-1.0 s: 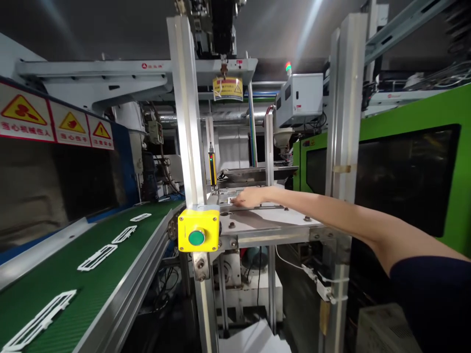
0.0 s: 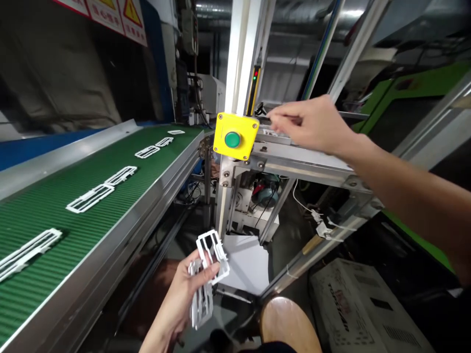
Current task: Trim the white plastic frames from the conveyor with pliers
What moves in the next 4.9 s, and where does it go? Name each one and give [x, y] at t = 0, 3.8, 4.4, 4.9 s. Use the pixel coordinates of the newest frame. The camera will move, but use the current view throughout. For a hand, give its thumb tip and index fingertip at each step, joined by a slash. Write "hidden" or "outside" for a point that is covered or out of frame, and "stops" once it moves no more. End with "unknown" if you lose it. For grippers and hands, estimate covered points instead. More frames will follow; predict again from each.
stack of white plastic frames: [207, 277] outside outside outside
left hand: [219, 262]/[216, 260] outside outside unknown

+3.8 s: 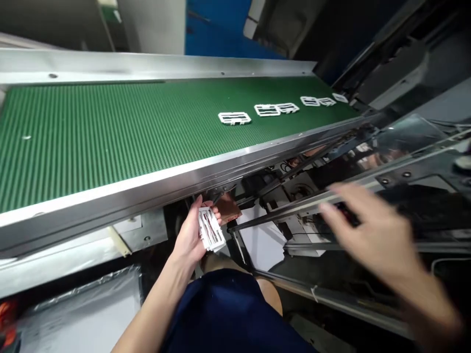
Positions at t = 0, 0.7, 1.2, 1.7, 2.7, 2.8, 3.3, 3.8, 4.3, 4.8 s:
stack of white plastic frames: [210, 229] [180, 261] [202, 241] [220, 225] [190, 250] [191, 250] [195, 249] [203, 244] [222, 234] [231, 224]
left hand: [204, 199]/[212, 204] [175, 235]/[176, 228] unknown
right hand: [328, 211]/[326, 192] [190, 274]/[191, 252] unknown

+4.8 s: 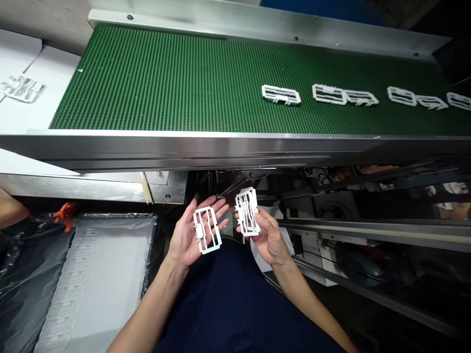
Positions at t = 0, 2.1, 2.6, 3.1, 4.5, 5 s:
stack of white plastic frames: [247, 213] [26, 146] hidden hidden [1, 126] [1, 126]
left hand: [198, 202]/[215, 197] outside unknown

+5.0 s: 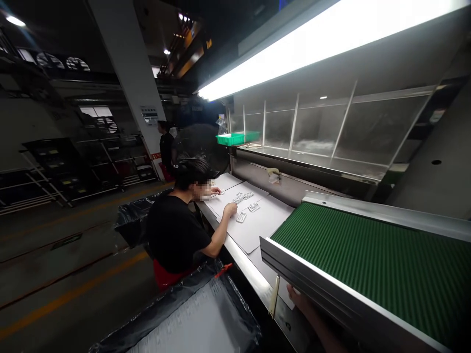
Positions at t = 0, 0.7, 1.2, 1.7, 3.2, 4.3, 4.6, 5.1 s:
right hand: [289, 272]/[290, 269] outside outside outside outside outside outside outside

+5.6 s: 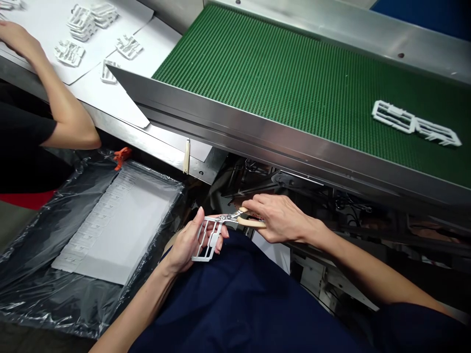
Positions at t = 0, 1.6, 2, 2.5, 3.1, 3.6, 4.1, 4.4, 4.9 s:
pliers with tan handles: [239, 218] outside [299, 164] [285, 193] [274, 190] [272, 195] [283, 197] [282, 198] [269, 197]
white plastic frame: [207, 239] [217, 219] [210, 233] [195, 240] [193, 238] [194, 242] [197, 239] [197, 236] [202, 255]
white plastic frame: [394, 117] [444, 84] [252, 201] [228, 197] [225, 198] [224, 203] [233, 200] [233, 203] [226, 213]
left hand: [205, 209]/[229, 223] [234, 192]/[234, 188] [235, 194]/[230, 188] [212, 200]/[207, 197] [200, 194]/[207, 199] [211, 203]/[210, 202] [207, 195]/[217, 202] [201, 192]/[218, 201] [226, 220]/[236, 217]
right hand: [260, 224]/[246, 212] [449, 83]/[466, 66] [283, 200]/[285, 188] [257, 214]/[265, 204] [250, 210]/[258, 201] [250, 215]/[258, 204] [259, 213]/[267, 204] [259, 212]/[265, 203] [252, 208]/[256, 202]

